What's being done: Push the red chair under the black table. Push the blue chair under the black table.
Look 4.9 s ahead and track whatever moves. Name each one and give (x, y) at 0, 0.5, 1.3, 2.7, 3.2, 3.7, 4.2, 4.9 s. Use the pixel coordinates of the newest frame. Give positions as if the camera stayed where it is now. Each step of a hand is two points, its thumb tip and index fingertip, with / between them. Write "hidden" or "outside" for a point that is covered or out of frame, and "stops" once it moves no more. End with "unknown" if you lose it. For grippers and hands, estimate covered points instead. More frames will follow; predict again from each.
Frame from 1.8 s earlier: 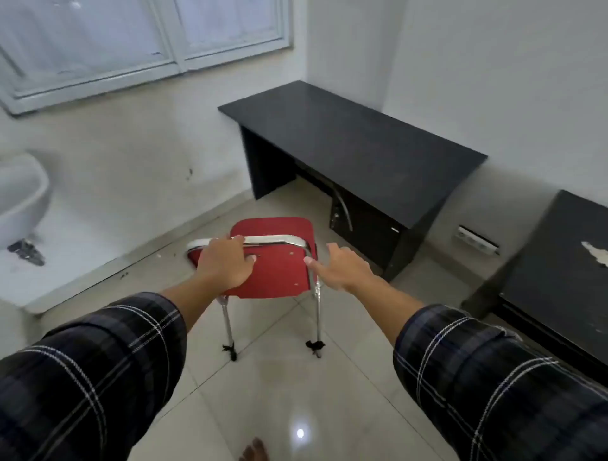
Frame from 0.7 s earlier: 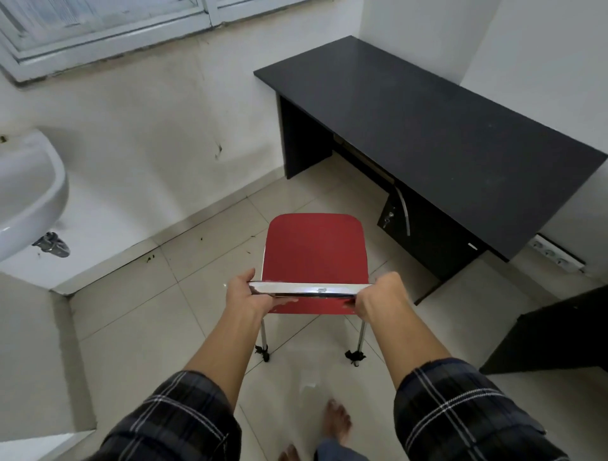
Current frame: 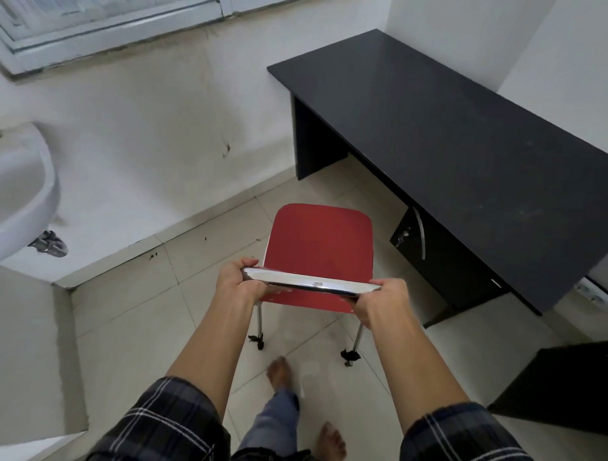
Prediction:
red chair with chrome frame: (317, 260) (324, 194) (331, 166) (313, 154) (316, 163) (305, 145) (342, 281) (342, 281)
left hand: (264, 270)/(260, 268) (272, 181)/(269, 178) (298, 117)/(299, 120) (301, 68)/(296, 72) (308, 79)/(304, 87) (332, 102)/(322, 112) (405, 240)/(404, 226) outside
right hand: (362, 290)/(365, 290) (349, 209)/(356, 213) (354, 145)/(360, 149) (324, 105)/(323, 106) (325, 107)/(323, 112) (332, 126)/(329, 130) (388, 271)/(411, 295) outside

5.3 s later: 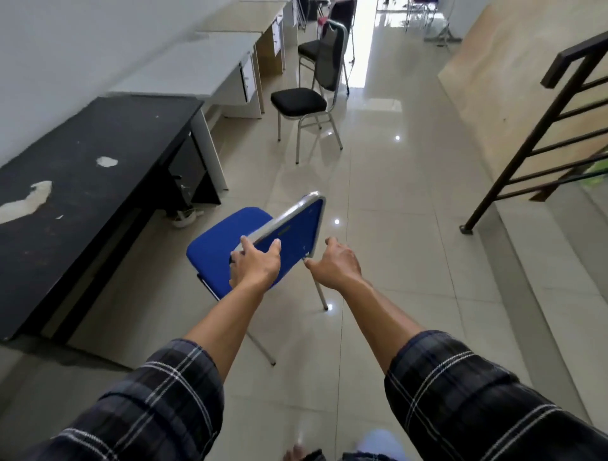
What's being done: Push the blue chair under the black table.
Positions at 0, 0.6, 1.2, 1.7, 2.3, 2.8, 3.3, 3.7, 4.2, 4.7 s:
blue chair with chrome frame: (252, 247) (252, 253) (250, 255) (252, 251) (233, 254) (198, 253) (169, 253) (150, 254) (144, 261) (144, 261)
left hand: (275, 239)/(242, 236) (245, 235)/(214, 244) (250, 244)/(248, 251) (254, 234)/(248, 235) (245, 228)/(239, 228) (193, 221)/(187, 223) (151, 215)/(145, 220) (119, 205)/(113, 213) (90, 202)/(85, 203) (87, 204)/(87, 208)
right hand: (306, 258)/(326, 244) (302, 189)/(309, 197) (304, 200)/(306, 204) (308, 189)/(308, 194) (283, 179)/(280, 185) (234, 175)/(235, 181) (193, 173)/(195, 177) (156, 164)/(160, 171) (131, 166)/(133, 167) (130, 165)/(134, 165)

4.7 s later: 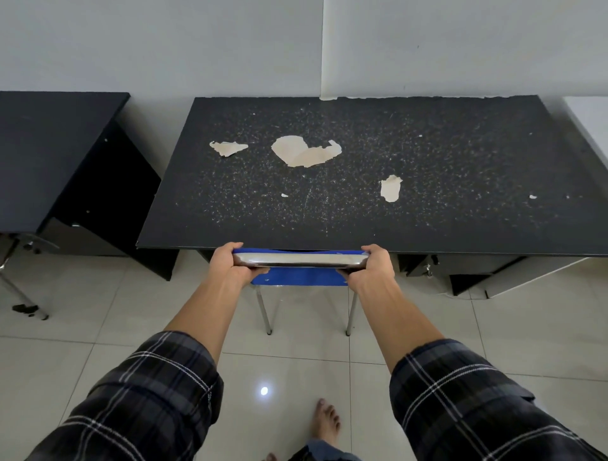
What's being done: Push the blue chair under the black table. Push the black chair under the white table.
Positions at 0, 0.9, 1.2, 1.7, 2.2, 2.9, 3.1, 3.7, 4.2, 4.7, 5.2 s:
blue chair with chrome frame: (300, 270) (313, 271) stops
left hand: (249, 246)/(247, 247) (326, 329)/(312, 285) outside/(484, 404) outside outside unknown
right hand: (353, 248)/(356, 253) (351, 368)/(404, 348) outside outside unknown

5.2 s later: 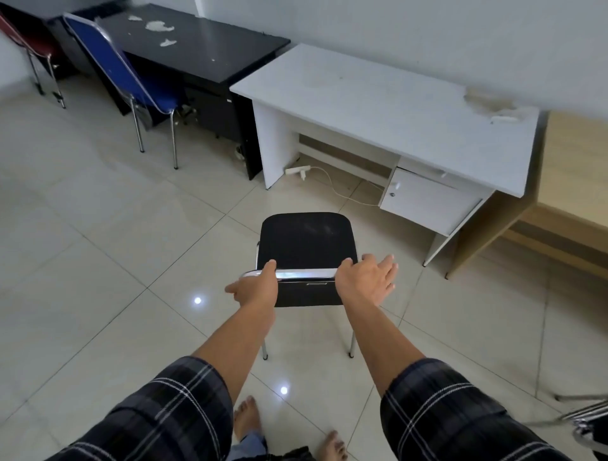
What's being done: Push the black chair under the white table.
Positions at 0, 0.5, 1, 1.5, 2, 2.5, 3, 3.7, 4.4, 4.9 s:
black chair with chrome frame: (307, 259) (311, 257) (311, 252) (302, 213) (307, 175) (322, 148) (316, 131) (309, 121) (318, 127) outside
left hand: (272, 263)/(245, 283) (295, 263)/(284, 264) (289, 259)/(280, 257) (269, 207)/(262, 205) (277, 160)/(271, 159) (293, 134)/(289, 133) (291, 111)/(289, 107) (298, 91)/(298, 88) (320, 94)/(310, 103) (394, 160)/(386, 155)
right hand: (352, 261)/(364, 259) (359, 261)/(357, 264) (353, 264)/(352, 263) (325, 214)/(328, 216) (322, 171)/(326, 175) (334, 143)/(337, 148) (327, 124)/(331, 130) (330, 105)/(334, 109) (344, 108)/(342, 122) (395, 173)/(415, 192)

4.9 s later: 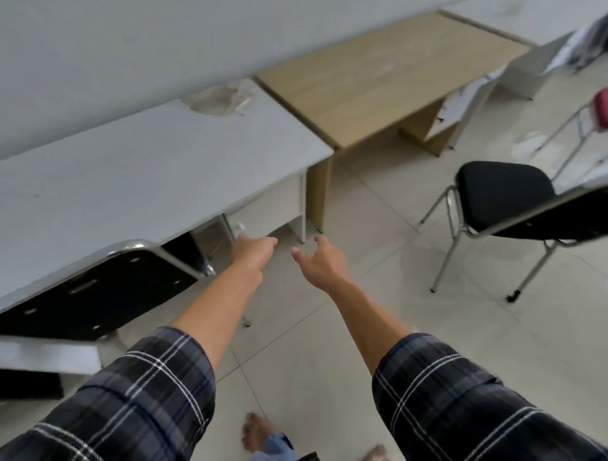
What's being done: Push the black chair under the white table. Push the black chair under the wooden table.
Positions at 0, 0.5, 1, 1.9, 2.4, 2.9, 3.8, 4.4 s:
black chair with chrome frame: (518, 202) (518, 202) (518, 202) (524, 197) (522, 199) (525, 199) (469, 185) (421, 162)
left hand: (274, 238)/(249, 237) (551, 261)/(499, 239) outside outside/(602, 181) (597, 177)/(602, 175) outside (569, 164)/(549, 168) (498, 129)/(487, 132)
right hand: (293, 247)/(315, 238) (562, 280)/(575, 278) outside outside outside outside outside/(593, 154) (529, 116)/(515, 123)

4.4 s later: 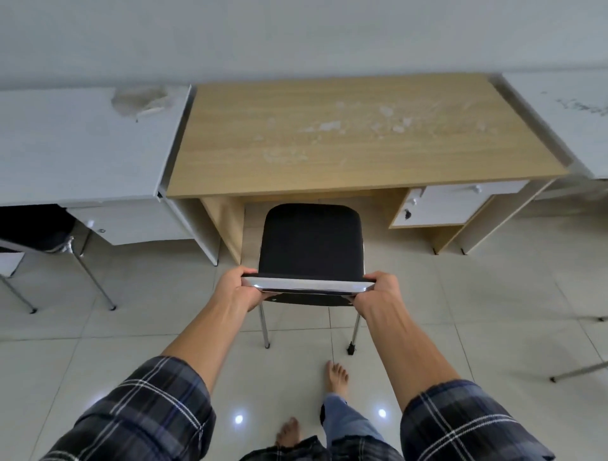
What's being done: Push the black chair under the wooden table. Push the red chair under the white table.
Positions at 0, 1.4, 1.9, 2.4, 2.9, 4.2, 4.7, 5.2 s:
black chair with chrome frame: (312, 257) (300, 228) (307, 218) (307, 218) (307, 218) hidden hidden hidden
red chair with chrome frame: (584, 369) (584, 369) (584, 369) (584, 369) (584, 369) outside outside outside
left hand: (262, 278)/(257, 273) (267, 182)/(264, 183) (296, 194)/(273, 200) (402, 294)/(380, 265) outside outside outside outside
right hand: (358, 283)/(360, 282) (342, 184)/(344, 187) (337, 204)/(350, 206) (421, 304)/(445, 306) outside outside outside outside

